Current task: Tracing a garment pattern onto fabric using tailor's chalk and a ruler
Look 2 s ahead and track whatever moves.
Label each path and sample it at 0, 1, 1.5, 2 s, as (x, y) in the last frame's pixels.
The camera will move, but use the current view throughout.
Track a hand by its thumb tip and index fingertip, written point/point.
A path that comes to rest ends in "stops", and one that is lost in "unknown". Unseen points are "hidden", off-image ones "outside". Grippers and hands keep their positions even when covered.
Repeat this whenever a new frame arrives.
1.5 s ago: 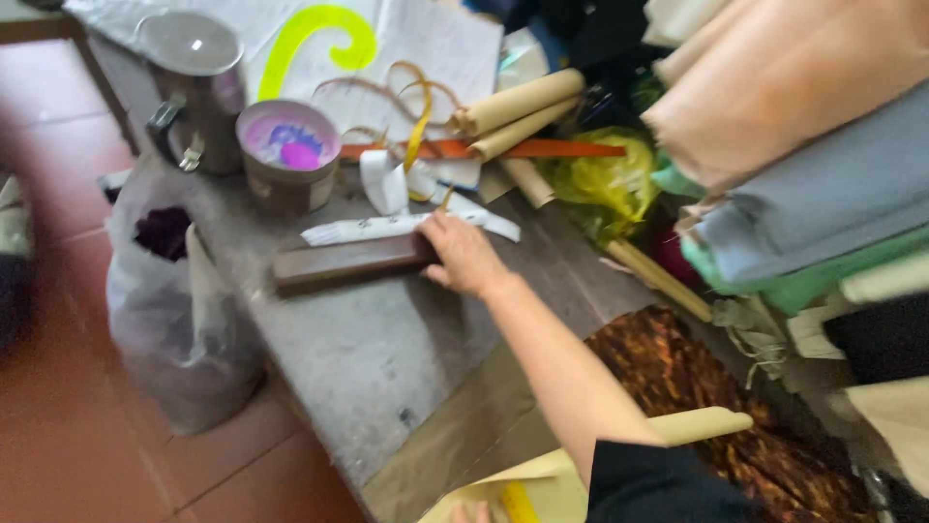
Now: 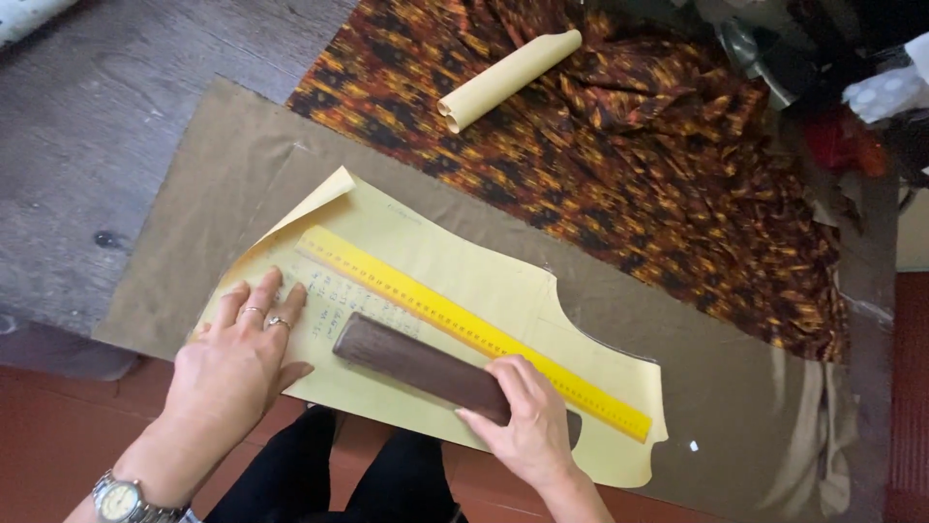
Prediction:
dark wooden block: (443, 378) (430, 355) stops
pale yellow paper garment pattern: (450, 312) (459, 303) (412, 303) (412, 305)
left hand: (307, 370)/(295, 290) (321, 372)/(307, 290) (325, 359)/(307, 295) (349, 370)/(307, 300)
right hand: (457, 410)/(487, 373) (305, 224)/(291, 186) (295, 227)/(289, 182) (284, 252)/(291, 182)

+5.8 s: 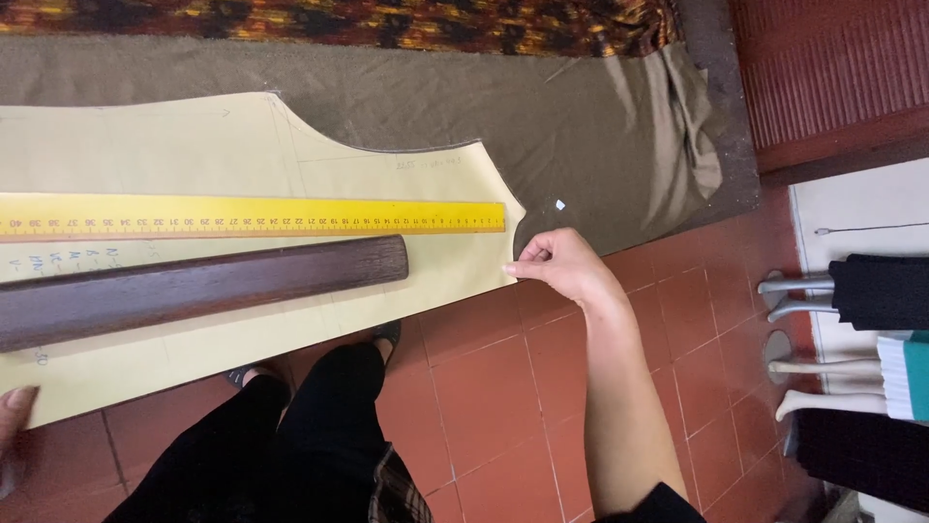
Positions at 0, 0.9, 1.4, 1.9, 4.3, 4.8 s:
pale yellow paper garment pattern: (218, 240) (171, 244) (237, 250) (248, 245) hidden hidden
right hand: (510, 276)/(521, 271) (512, 273)/(523, 278) (528, 273)/(534, 280) (531, 271)/(536, 277) unknown

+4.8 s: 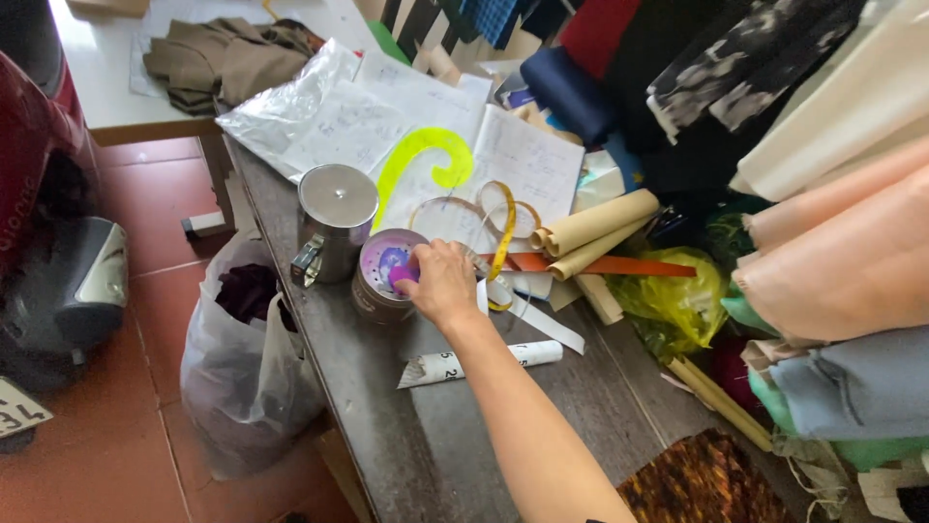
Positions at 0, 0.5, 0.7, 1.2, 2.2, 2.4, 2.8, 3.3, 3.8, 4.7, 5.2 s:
purple tailor's chalk: (402, 275) (478, 317) (584, 477) outside outside outside outside outside outside outside outside
right hand: (401, 283)/(415, 269) (464, 319)/(472, 310) (573, 469)/(572, 462) outside outside outside outside outside outside outside outside

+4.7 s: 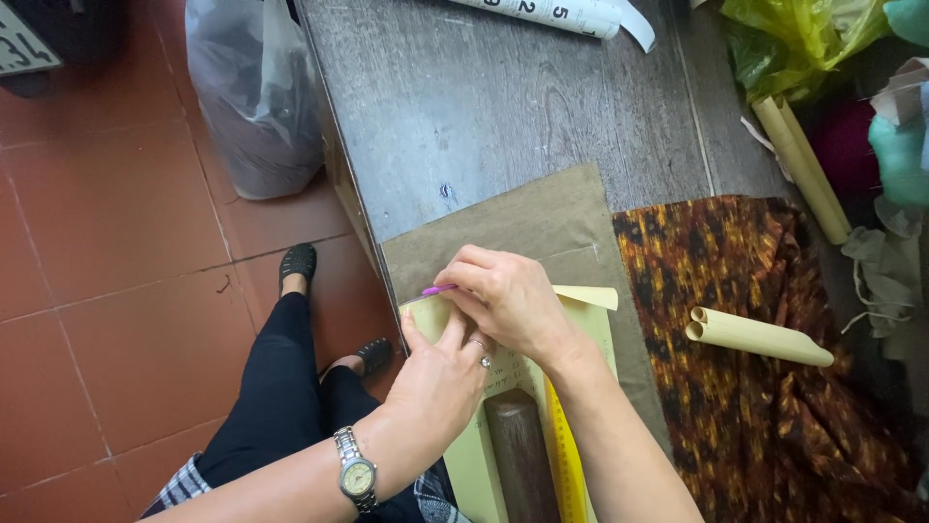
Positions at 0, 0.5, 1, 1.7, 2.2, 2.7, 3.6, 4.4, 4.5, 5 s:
purple tailor's chalk: (437, 289) (432, 293) (455, 285) (477, 279) (470, 282) (530, 317) (544, 271) (481, 278) (483, 276) (502, 269)
left hand: (470, 384)/(480, 353) (469, 380)/(485, 341) (463, 381)/(485, 328) (463, 377)/(490, 325) (458, 381)/(492, 327) (457, 376)/(499, 327) (489, 367)/(515, 330) (502, 356)/(507, 330) (502, 356)/(508, 330) (496, 353)/(512, 324)
right hand: (444, 287)/(442, 289) (442, 287)/(446, 291) (459, 283)/(460, 284) (476, 282)/(483, 278) (470, 281)/(477, 280) (533, 318)/(525, 316) (539, 277)/(536, 273) (484, 278)/(494, 278) (486, 276)/(498, 277) (508, 273)/(511, 270)

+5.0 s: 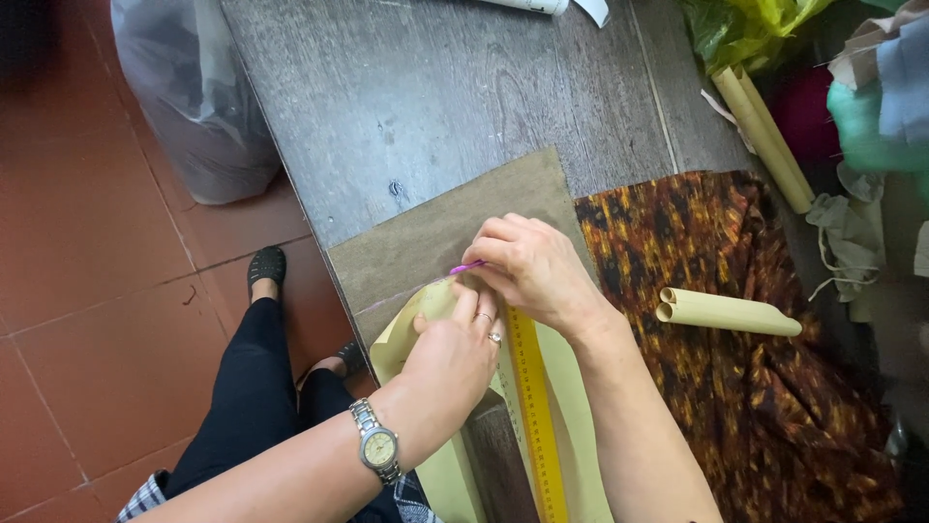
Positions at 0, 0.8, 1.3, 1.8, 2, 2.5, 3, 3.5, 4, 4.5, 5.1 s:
pale yellow paper garment pattern: (504, 404) (506, 406) (513, 407) (516, 407) (519, 408) (519, 411) (518, 412) (518, 412) (520, 411) (527, 414) (527, 414)
purple tailor's chalk: (464, 267) (478, 264) (535, 295) (547, 282) (550, 279) (491, 263) (479, 267) (506, 255) (499, 260) (525, 249) (531, 248)
left hand: (468, 352)/(483, 320) (478, 346)/(490, 320) (457, 353)/(504, 305) (500, 340)/(506, 306) (498, 344)/(517, 300) (505, 343)/(514, 301) (506, 344)/(512, 304) (510, 341)/(518, 298) (504, 337)/(518, 295) (517, 334)/(520, 297) (527, 330)/(525, 300)
right hand: (471, 271)/(474, 268) (485, 264)/(485, 265) (534, 302)/(533, 300) (547, 289)/(549, 290) (545, 284)/(548, 282) (493, 266)/(496, 264) (484, 264)/(492, 264) (512, 258)/(521, 256) (505, 257)/(514, 258) (528, 251)/(534, 250) (535, 246)/(543, 247)

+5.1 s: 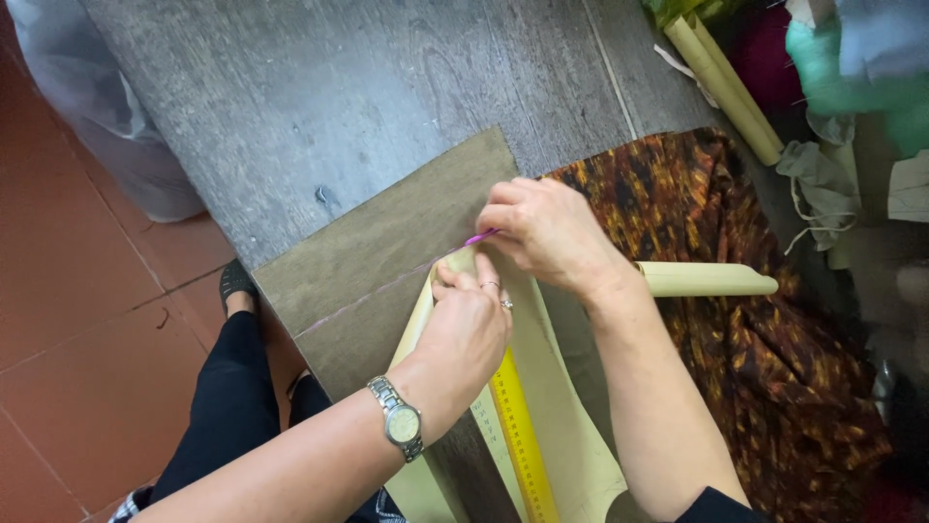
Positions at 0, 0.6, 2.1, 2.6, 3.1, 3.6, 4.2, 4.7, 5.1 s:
pale yellow paper garment pattern: (493, 411) (498, 411) (504, 411) (503, 412) (507, 412) (507, 409) (512, 424) (509, 437) (505, 436)
purple tailor's chalk: (479, 237) (485, 235) (525, 216) (512, 222) (550, 213) (536, 224) (537, 236) (554, 260) (548, 258)
left hand: (486, 323)/(482, 292) (484, 320)/(484, 292) (483, 311)/(500, 282) (489, 310)/(513, 284) (476, 317)/(510, 278) (483, 325)/(504, 283) (485, 323)/(512, 276) (489, 327)/(519, 282) (488, 320)/(522, 287)
right hand: (483, 234)/(491, 235) (492, 237)/(493, 233) (528, 218)/(535, 218) (516, 224)/(523, 222) (546, 222)/(550, 213) (539, 228)/(540, 221) (541, 240)/(541, 238) (558, 263)/(557, 259) (551, 261)/(552, 264)

